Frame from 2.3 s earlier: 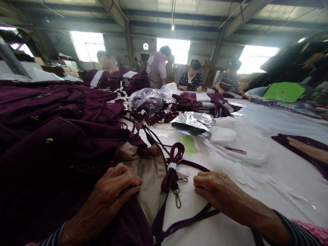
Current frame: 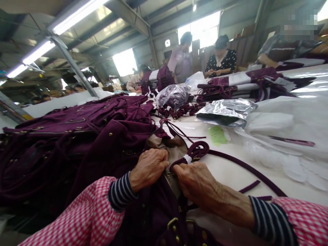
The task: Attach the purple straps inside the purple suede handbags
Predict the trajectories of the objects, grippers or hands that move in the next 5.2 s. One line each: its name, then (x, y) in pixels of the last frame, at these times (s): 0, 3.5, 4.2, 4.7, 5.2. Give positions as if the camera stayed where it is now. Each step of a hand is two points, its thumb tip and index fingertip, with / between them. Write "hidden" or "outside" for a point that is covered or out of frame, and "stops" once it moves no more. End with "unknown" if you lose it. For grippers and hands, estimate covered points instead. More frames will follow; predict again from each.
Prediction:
purple suede handbag: (138, 195) (141, 157) (142, 158) (144, 159) (146, 160)
coiled purple strap with clasps: (188, 159) (200, 150) (197, 151) stops
right hand: (184, 178)/(179, 178) (177, 156)/(180, 154) (177, 159)/(181, 162) (182, 166)/(181, 169) (182, 167)/(181, 170)

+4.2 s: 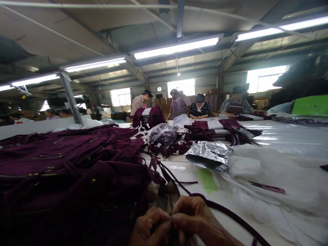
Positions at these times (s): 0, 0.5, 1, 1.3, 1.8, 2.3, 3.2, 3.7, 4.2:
purple suede handbag: (128, 217) (130, 218) (130, 219) (130, 219) (126, 235) (124, 235) outside outside (117, 236)
coiled purple strap with clasps: (191, 203) (192, 203) (192, 204) (192, 204) (191, 205) (191, 205) (179, 215) hidden hidden
right hand: (172, 217)/(175, 220) (176, 226)/(175, 233) (176, 228)/(174, 234) (175, 230)/(174, 235) (171, 228)/(175, 232) (169, 230)/(175, 237) (200, 213)/(189, 210) (168, 213)/(164, 219) (155, 235)/(147, 223)

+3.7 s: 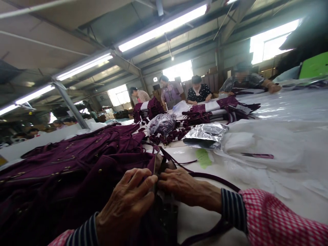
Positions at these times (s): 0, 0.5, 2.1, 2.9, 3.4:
purple suede handbag: (128, 212) (124, 206) (141, 187) (145, 187) (148, 199)
left hand: (152, 194)/(159, 193) (146, 183)/(156, 189) unknown
right hand: (166, 187)/(163, 192) (157, 204)/(150, 196) (170, 148)/(168, 148) (185, 177)/(186, 181) (195, 203)/(190, 206)

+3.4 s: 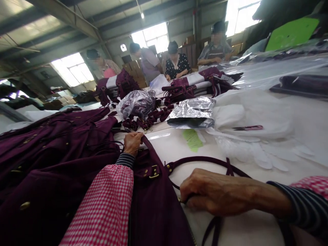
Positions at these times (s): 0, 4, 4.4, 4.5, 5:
purple suede handbag: (128, 212) outside outside outside outside
left hand: (143, 130)/(142, 137) outside unknown
right hand: (194, 206)/(187, 213) (220, 236)/outside (214, 235)/outside (216, 244)/outside (219, 236)/outside

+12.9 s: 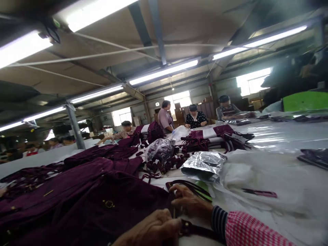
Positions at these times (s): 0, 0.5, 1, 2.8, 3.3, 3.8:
purple suede handbag: (120, 215) (125, 235) (127, 214) outside outside (112, 244)
left hand: (182, 228)/outside (143, 192)/(136, 201) unknown

